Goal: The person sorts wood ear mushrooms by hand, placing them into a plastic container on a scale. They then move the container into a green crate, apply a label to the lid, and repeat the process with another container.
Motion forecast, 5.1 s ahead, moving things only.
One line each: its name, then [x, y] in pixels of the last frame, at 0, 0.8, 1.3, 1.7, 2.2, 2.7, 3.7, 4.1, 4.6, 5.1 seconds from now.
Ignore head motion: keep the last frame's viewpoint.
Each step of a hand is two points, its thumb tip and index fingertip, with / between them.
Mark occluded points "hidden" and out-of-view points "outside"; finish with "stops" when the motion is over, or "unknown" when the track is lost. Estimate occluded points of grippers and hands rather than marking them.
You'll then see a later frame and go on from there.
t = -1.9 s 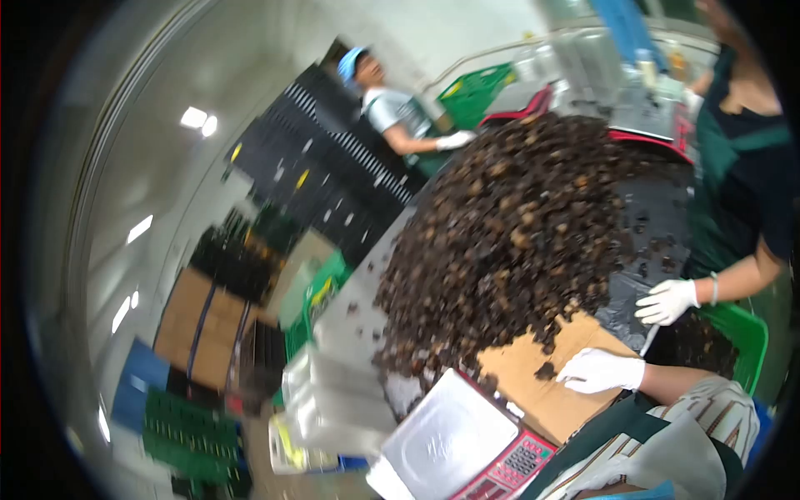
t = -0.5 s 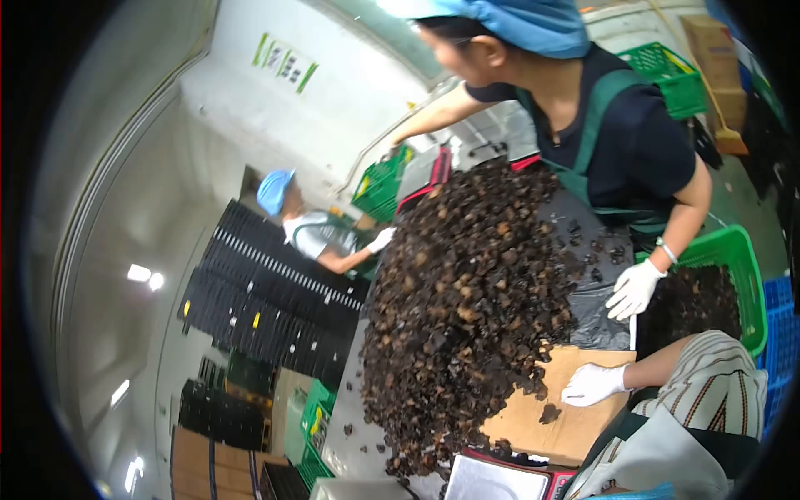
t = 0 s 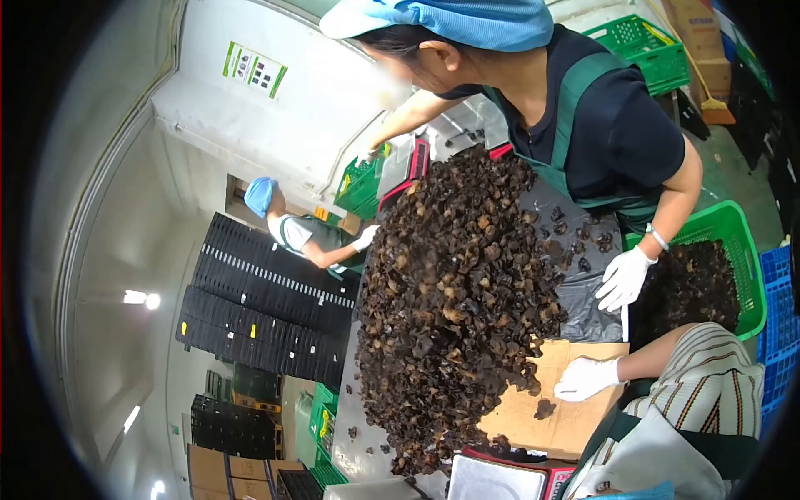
handful of wood ear mushrooms: hidden hidden [516, 392] [531, 400] [561, 405] [558, 415] [561, 424] [570, 429] [574, 405] [575, 404]

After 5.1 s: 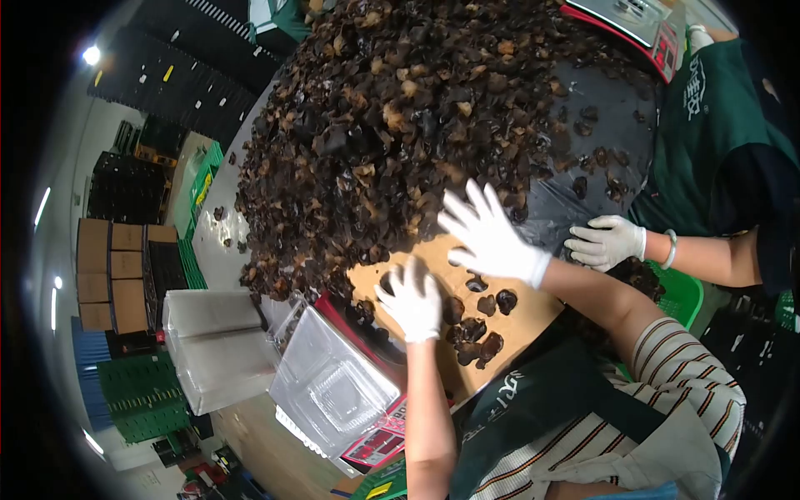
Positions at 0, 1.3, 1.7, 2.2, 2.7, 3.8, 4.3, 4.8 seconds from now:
handful of wood ear mushrooms: [472, 330] [477, 328] [477, 332] [477, 330] [463, 342] [492, 322] [479, 344] [439, 352]
left hand: [428, 280]/[413, 263] [454, 314]/[447, 298] [498, 356]/[449, 323] [490, 345]/[442, 314] [490, 367]/[429, 339] [476, 320]/[449, 295] [484, 350]/[474, 339] [411, 350]/[422, 338]
right hand: [455, 258]/[446, 224] [480, 305]/[462, 289] [443, 303]/[425, 280] [507, 341]/[479, 319] [478, 329]/[475, 319] [511, 312]/[499, 280] [506, 316]/[501, 310] [505, 365]/[494, 356]

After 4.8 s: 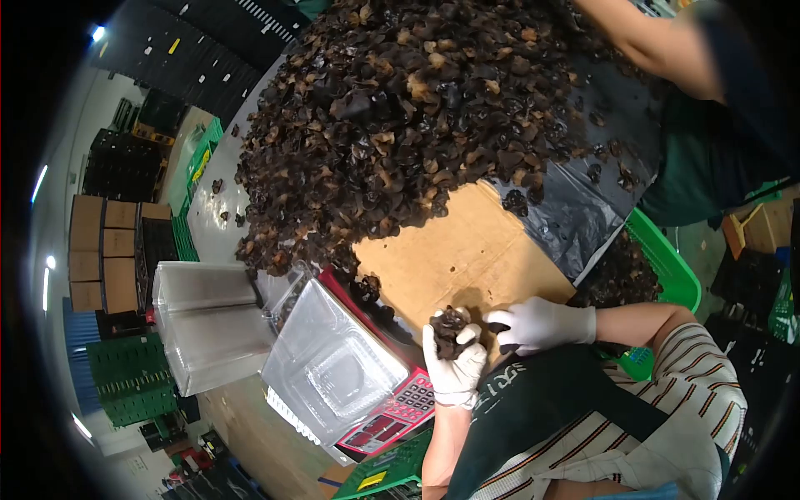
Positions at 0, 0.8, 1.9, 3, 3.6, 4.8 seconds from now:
handful of wood ear mushrooms: [451, 331] [333, 395] [336, 385] stops
small bunch of wood ear mushrooms: hidden hidden hidden hidden [437, 204] [437, 267]
left hand: [423, 328]/[436, 315] [314, 392]/[298, 384] [291, 414]/[288, 389] [502, 279]/[460, 253] [501, 317]/[475, 291] [451, 296]/[413, 279]
right hand: [517, 347]/[506, 338] [321, 404]/[307, 389] [374, 389]/[358, 364] [623, 259]/[646, 233] [435, 220]/[425, 196] [449, 261]/[425, 230]

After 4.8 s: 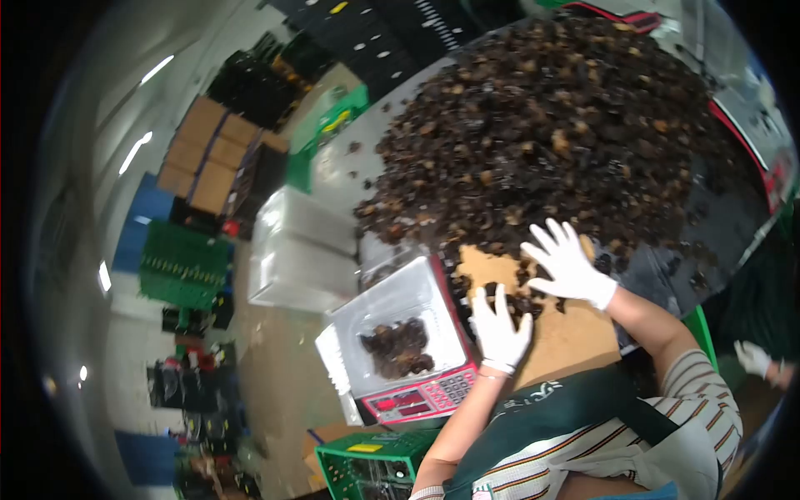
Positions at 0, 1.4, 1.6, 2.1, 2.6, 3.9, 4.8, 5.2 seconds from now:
small bunch of wood ear mushrooms: [525, 290] [556, 324] [564, 321] [551, 317] [517, 304] [506, 305] [523, 302] [523, 302]
left hand: [525, 318]/[502, 291] [527, 333]/[521, 318] [535, 333]/[530, 320] [498, 431]/[513, 403] [356, 406]/[340, 402] [329, 411]/[333, 410] [341, 407]/[347, 404] [343, 405]/[348, 402]
right hand: [536, 289]/[528, 257] [575, 323]/[574, 314] [610, 335]/[607, 324] [547, 356]/[541, 339] [528, 321]/[516, 305] [502, 279]/[484, 253] [511, 277]/[491, 249] unknown

